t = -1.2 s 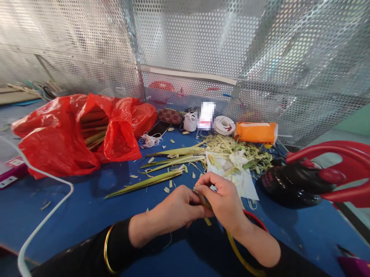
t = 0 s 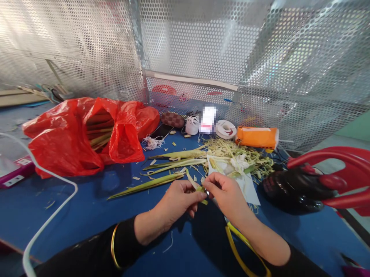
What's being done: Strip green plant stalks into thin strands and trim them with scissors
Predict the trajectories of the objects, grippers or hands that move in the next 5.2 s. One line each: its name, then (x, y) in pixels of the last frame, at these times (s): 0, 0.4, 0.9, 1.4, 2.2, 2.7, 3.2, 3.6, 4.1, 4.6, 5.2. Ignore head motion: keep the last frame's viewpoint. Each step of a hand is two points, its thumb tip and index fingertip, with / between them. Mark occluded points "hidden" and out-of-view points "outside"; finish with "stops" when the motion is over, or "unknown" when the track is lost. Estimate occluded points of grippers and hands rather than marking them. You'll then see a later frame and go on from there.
small woven green leaf-strip piece: (201, 191) (197, 183) (197, 182) (198, 181) (196, 177) (193, 173) (194, 178) (194, 175) (197, 179) (197, 179) (196, 184)
left hand: (209, 195)/(205, 197) (203, 181)/(196, 190) (202, 181)/(194, 189) (201, 181)/(198, 187) (201, 177)/(202, 180) (196, 173)/(192, 168) (197, 178)/(194, 173) (194, 172)/(195, 173) (202, 180)/(201, 183) (202, 178)/(198, 184) (197, 170)/(199, 187)
right hand: (203, 182)/(206, 190) (201, 183)/(206, 194) (200, 183)/(208, 197) (204, 179)/(208, 193) (196, 184)/(196, 187) (195, 189)/(197, 199) (190, 194)/(193, 208) (201, 181)/(203, 191) (202, 182)/(203, 197) (202, 188)/(208, 202) (207, 176)/(207, 187)

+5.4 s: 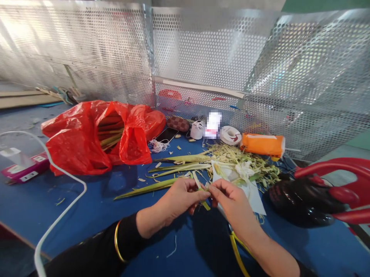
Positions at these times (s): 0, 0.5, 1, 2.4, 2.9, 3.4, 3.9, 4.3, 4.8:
small woven green leaf-strip piece: (202, 192) (204, 198) (209, 209) (208, 192) (207, 180) (205, 184) (204, 184) (201, 178) (205, 186)
left hand: (215, 193)/(209, 197) (215, 202)/(210, 207) (213, 211)/(201, 221) (213, 193)/(210, 202) (209, 186)/(215, 185) (210, 188)/(215, 187) (208, 188)/(210, 195) (203, 186)/(204, 186) (210, 188)/(207, 188)
right hand: (209, 185)/(211, 196) (206, 188)/(205, 193) (207, 192)/(211, 201) (215, 184)/(215, 188) (200, 193)/(193, 192) (202, 197)/(193, 199) (199, 199)/(192, 202) (209, 188)/(208, 197) (206, 193)/(213, 207)

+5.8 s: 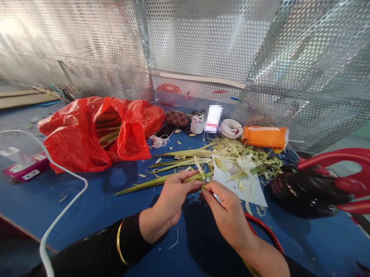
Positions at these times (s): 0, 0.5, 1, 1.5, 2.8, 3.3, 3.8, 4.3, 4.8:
small woven green leaf-strip piece: (203, 178) (203, 181) (204, 181) (208, 186) (207, 186) (204, 185) (204, 186) (206, 192) (204, 175)
left hand: (205, 183)/(201, 172) (205, 186)/(201, 176) (204, 186)/(201, 177) (208, 187)/(209, 188) (210, 179)/(209, 188) (215, 191)/(206, 191) (213, 188)/(207, 188) (215, 189)/(208, 198) (207, 179)/(209, 171)
right hand: (204, 190)/(206, 201) (203, 193)/(202, 204) (201, 194)/(198, 204) (210, 177)/(212, 183) (214, 175)/(212, 183) (210, 183)/(215, 193) (211, 181)/(215, 191) (212, 181)/(215, 189) (201, 187)/(195, 187)

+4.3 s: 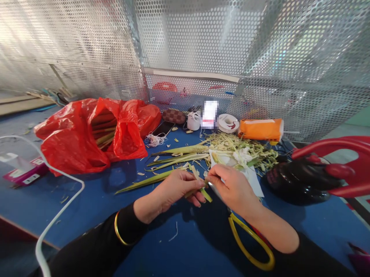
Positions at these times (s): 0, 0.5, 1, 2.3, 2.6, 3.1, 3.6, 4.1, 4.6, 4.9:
small woven green leaf-strip piece: (202, 186) (199, 169) (200, 171) (203, 180) (202, 183) (200, 184) (203, 183) (206, 185) (206, 189) (206, 194)
left hand: (210, 183)/(204, 191) (202, 173)/(204, 165) (203, 174)/(207, 171) (203, 185)/(208, 178) (205, 188)/(207, 186) (197, 191)/(205, 191) (201, 185)/(203, 190) (208, 183)/(208, 186) (209, 190)/(206, 198) (209, 194)/(203, 204)
right hand: (208, 175)/(211, 182) (196, 182)/(191, 181) (196, 184)/(191, 185) (206, 169)/(205, 173) (203, 175)/(205, 180) (204, 177)/(205, 186) (205, 174)/(206, 181) (206, 173)/(209, 180) (204, 177)/(203, 177) (205, 179)/(207, 187)

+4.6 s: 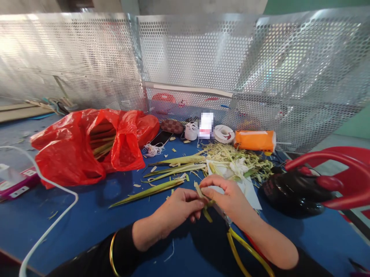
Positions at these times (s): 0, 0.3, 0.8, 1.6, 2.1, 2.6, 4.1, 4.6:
small woven green leaf-strip piece: (204, 202) (204, 207) (190, 183) (195, 186) (196, 189) (198, 187) (204, 191) (204, 190)
left hand: (208, 204)/(204, 212) (207, 207)/(201, 218) (190, 172)/(195, 182) (199, 184)/(196, 191) (196, 190)/(197, 196) (199, 187)/(202, 188) (203, 192)/(205, 193) (208, 199)/(201, 190)
right hand: (202, 189)/(202, 190) (203, 192)/(205, 200) (218, 173)/(214, 176) (202, 194)/(204, 206) (202, 195)/(205, 208) (206, 187)/(206, 193) (207, 185)/(204, 190) (204, 189)/(207, 195)

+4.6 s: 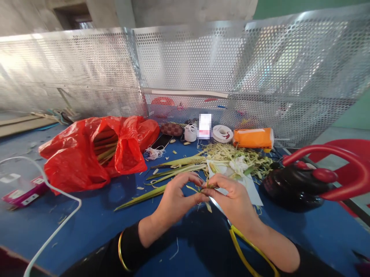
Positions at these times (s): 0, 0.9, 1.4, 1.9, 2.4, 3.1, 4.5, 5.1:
left hand: (208, 197)/(201, 189) (206, 194)/(193, 188) (205, 198)/(196, 189) (206, 191)/(195, 192) (205, 192)/(202, 192) (205, 189)/(198, 186) (202, 184)/(202, 189) (209, 194)/(208, 192)
right hand: (204, 188)/(207, 193) (201, 193)/(200, 191) (202, 192)/(200, 189) (202, 189)/(204, 193) (205, 185)/(203, 189) (204, 182)/(204, 188) (211, 179)/(204, 186) (206, 186)/(203, 189)

